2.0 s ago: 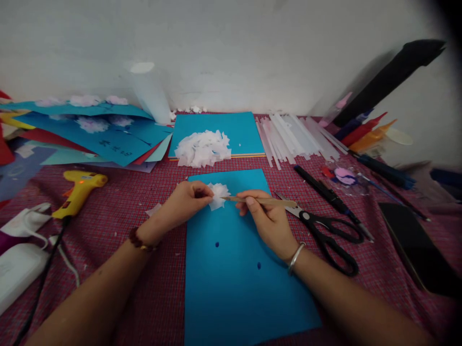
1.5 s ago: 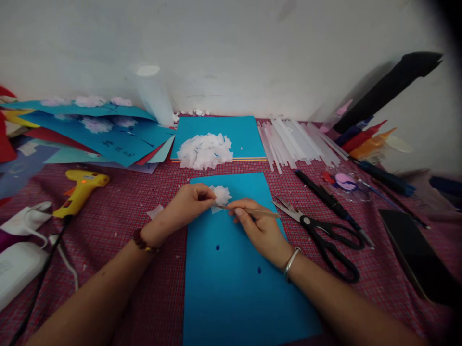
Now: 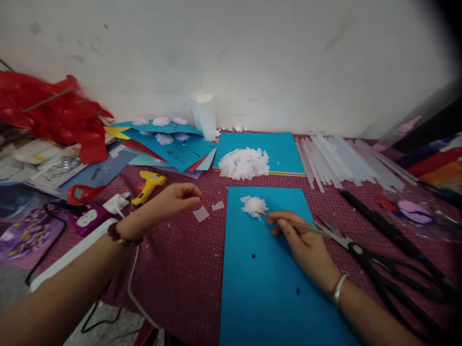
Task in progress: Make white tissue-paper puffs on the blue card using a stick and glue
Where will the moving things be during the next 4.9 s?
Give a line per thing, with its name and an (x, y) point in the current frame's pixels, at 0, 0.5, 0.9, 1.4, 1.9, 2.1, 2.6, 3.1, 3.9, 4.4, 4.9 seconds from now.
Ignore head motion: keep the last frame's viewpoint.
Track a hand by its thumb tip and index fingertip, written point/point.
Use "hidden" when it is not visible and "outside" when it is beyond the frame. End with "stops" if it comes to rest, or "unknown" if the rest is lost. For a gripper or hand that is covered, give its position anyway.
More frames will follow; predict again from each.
wooden craft stick: (296, 225) (292, 227) (294, 221) (297, 220) (294, 220) (298, 221) (286, 227) (263, 222) (264, 245) (302, 226) (357, 202)
small white tissue square: (201, 213) (203, 216) (216, 207) (248, 215) (247, 218) (249, 216) (250, 216) hidden hidden hidden hidden
left hand: (201, 201)/(202, 201) (204, 215)/(200, 218) (220, 211)/(213, 213) (246, 216)/(250, 216) (245, 212)/(245, 214) (247, 211)/(248, 214) (247, 210)/(249, 213) (248, 203)/(245, 208) (250, 201)/(241, 207) (236, 185)/(232, 203) (236, 184)/(236, 199)
right hand: (281, 221)/(269, 218) (281, 224)/(270, 223) (284, 217)/(272, 215) (283, 216)/(271, 215) (283, 216)/(272, 214) (287, 218)/(276, 215) (275, 226)/(265, 222) (269, 232)/(256, 230) (260, 245)/(255, 236) (295, 215)/(286, 222) (367, 198)/(340, 196)

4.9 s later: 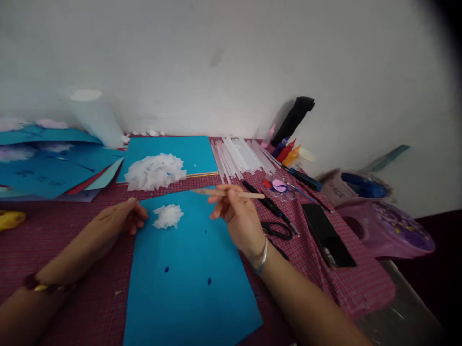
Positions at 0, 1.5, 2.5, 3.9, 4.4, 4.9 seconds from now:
wooden craft stick: (228, 193) (203, 219) (203, 222) (201, 223) (200, 213) (200, 213)
bunch of white tissue squares: hidden (120, 204) (111, 210) (92, 213) stops
small white tissue square: hidden hidden hidden (122, 198) (149, 213) (152, 230)
left hand: (138, 199)/(144, 215) (108, 218)/(115, 209) (113, 231)/(112, 235) (127, 205)/(124, 206) (148, 214)/(146, 222) (154, 228)/(150, 239)
right hand: (232, 189)/(219, 191) (194, 217)/(189, 223) (194, 219)/(188, 225) (191, 222)/(187, 226) (190, 214)/(184, 216) (191, 213)/(184, 216)

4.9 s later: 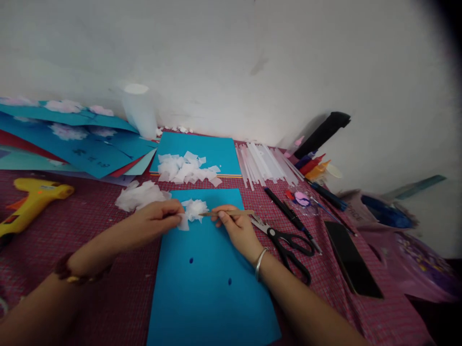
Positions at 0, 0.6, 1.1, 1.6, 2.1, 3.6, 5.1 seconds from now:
wooden craft stick: (228, 213) (232, 221) (228, 223) (205, 229) (218, 227) (229, 221) (223, 221)
small white tissue square: (183, 222) (196, 227) (197, 225) hidden hidden hidden hidden
left hand: (186, 221)/(181, 230) (187, 222)/(197, 211) (190, 220)/(198, 212) (178, 208)/(193, 206) (181, 209)/(193, 207) (134, 202)/(137, 187) unknown
right hand: (220, 213)/(212, 214) (224, 219)/(215, 221) (220, 221)/(212, 223) (210, 242)/(198, 239) (220, 229)/(210, 227) (216, 220)/(207, 222) (214, 220)/(206, 220)

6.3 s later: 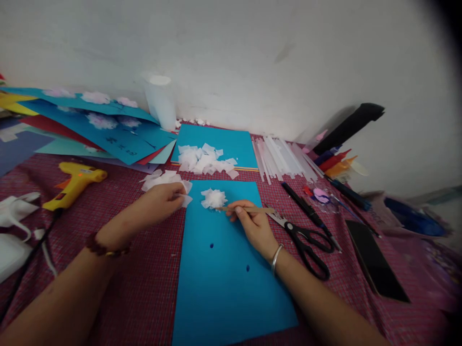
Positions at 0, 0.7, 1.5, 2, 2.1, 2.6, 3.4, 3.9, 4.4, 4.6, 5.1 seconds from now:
small white tissue square: (186, 201) (197, 210) (215, 210) (213, 213) (213, 212) (208, 205) (209, 207) (201, 212) (213, 210) (214, 225) (215, 214)
left hand: (182, 197)/(182, 203) (194, 205)/(194, 211) (209, 209)/(213, 202) (206, 206)/(212, 202) (207, 205)/(212, 201) (207, 199)/(208, 200) (204, 200)/(202, 203) (200, 207)/(199, 211) (204, 207)/(213, 196) (207, 219)/(219, 208) (207, 207)/(217, 196)

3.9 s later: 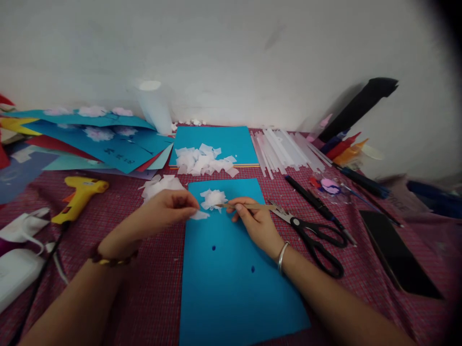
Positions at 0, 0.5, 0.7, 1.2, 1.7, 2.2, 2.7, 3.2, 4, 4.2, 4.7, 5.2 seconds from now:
wooden craft stick: (248, 206) (249, 206) (250, 206) (252, 212) (229, 221) (239, 225) (246, 222) (250, 215) stops
small white tissue square: (199, 215) (213, 211) (214, 227) (216, 215) hidden hidden hidden hidden hidden hidden hidden hidden
small white tissue square: hidden hidden hidden hidden hidden hidden hidden hidden hidden (177, 210) (188, 227) (210, 214)
left hand: (198, 211)/(197, 214) (204, 209)/(213, 197) (207, 221)/(219, 209) (207, 209)/(217, 196) (198, 195)/(206, 191) (197, 200)/(207, 196) (200, 200)/(207, 196) (153, 199)/(158, 197) (172, 210)/(179, 208) (175, 199)/(177, 203) (192, 221)/(192, 229) (207, 209)/(210, 209)
right hand: (236, 205)/(229, 204) (238, 204)/(230, 205) (239, 203)/(232, 204) (243, 208)/(236, 211) (231, 224)/(220, 222) (235, 225)/(224, 223) (233, 220)/(223, 218) (236, 212)/(228, 211) stops

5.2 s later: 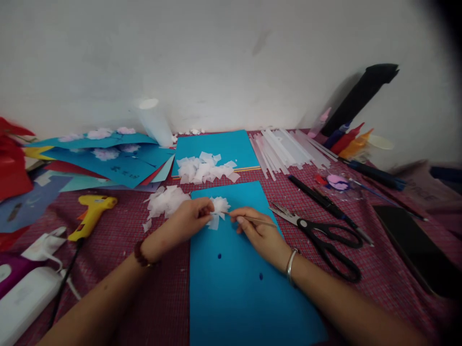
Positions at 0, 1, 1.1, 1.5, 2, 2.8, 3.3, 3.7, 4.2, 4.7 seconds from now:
wooden craft stick: (250, 219) (224, 227) (222, 224) (230, 247) (242, 234) (224, 236) (223, 228) (223, 226) (239, 230) (244, 234)
left hand: (210, 217)/(213, 217) (202, 198)/(208, 199) (202, 199)/(208, 199) (201, 201)/(208, 200) (202, 202)/(207, 201) (206, 217)/(212, 212) (209, 208)/(211, 211) (211, 208)/(211, 209) (211, 212)/(213, 209) (211, 211)/(212, 211)
right hand: (238, 218)/(230, 217) (228, 231)/(217, 230) (227, 233)/(217, 232) (223, 243)/(216, 236) (232, 232)/(222, 233) (229, 246)/(218, 243) (227, 235)/(218, 235) (229, 232)/(219, 231) stops

